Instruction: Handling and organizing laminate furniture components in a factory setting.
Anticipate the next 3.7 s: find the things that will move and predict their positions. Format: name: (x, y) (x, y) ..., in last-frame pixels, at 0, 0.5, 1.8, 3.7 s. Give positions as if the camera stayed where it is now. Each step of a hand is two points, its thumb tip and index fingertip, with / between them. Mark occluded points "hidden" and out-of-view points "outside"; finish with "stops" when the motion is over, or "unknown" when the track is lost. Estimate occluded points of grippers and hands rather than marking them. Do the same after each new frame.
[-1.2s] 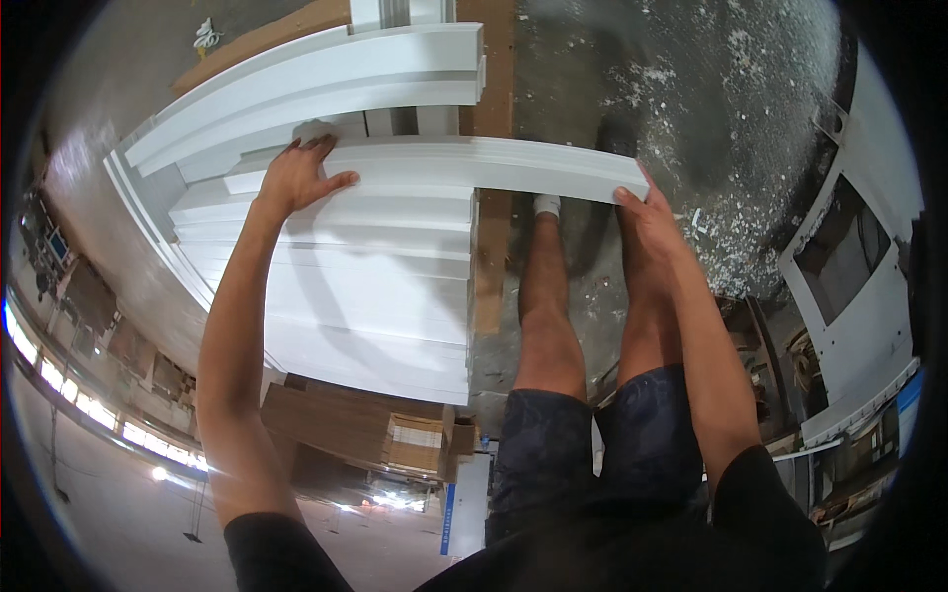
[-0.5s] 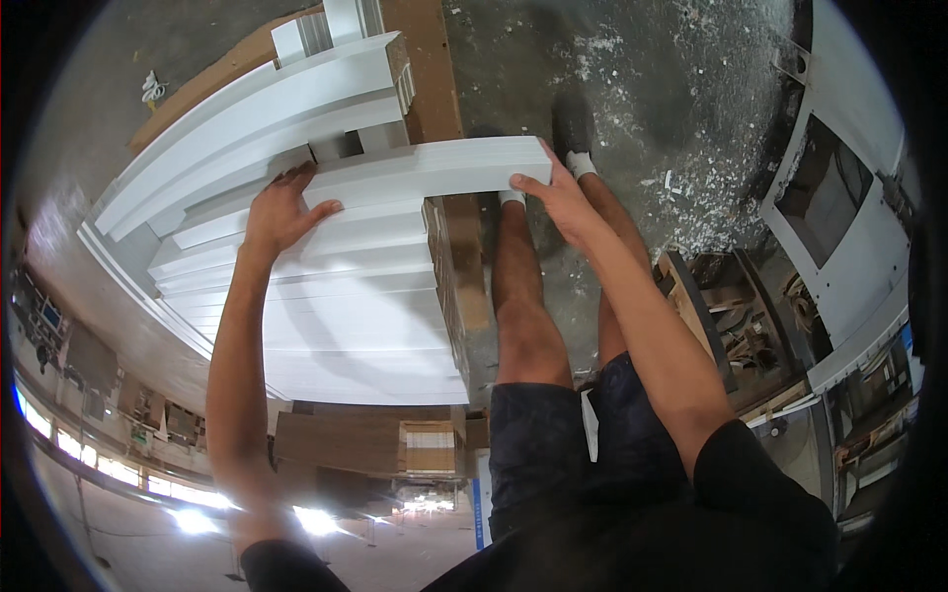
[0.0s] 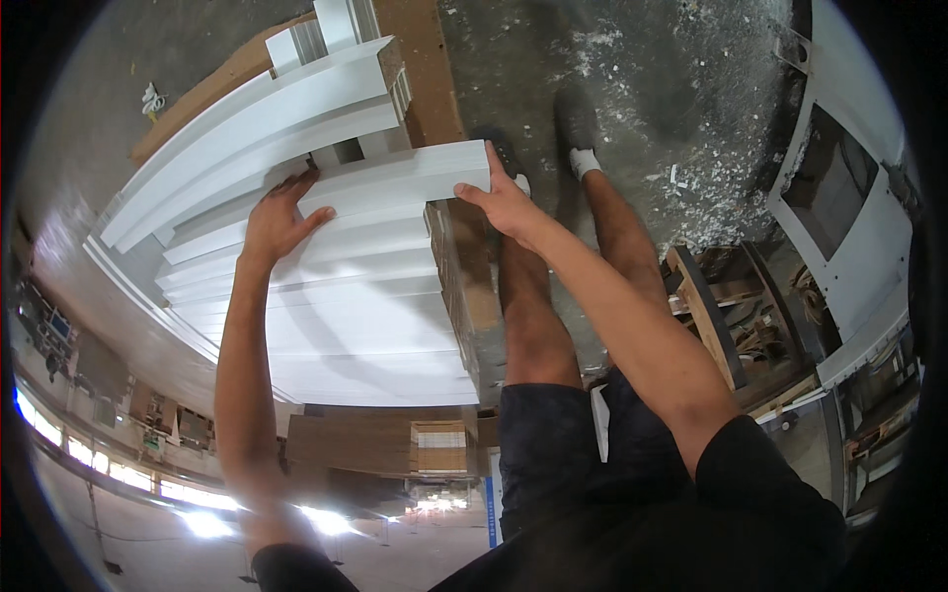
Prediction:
long white laminate board: (335, 188) (308, 196) (309, 191) hidden
left hand: (333, 210)/(313, 172) (304, 214)/(288, 179) (299, 212)/(284, 179) (665, 452)/(681, 433)
right hand: (454, 186)/(486, 146) (413, 193)/(435, 148) (404, 201)/(423, 145) (553, 419)/(557, 413)

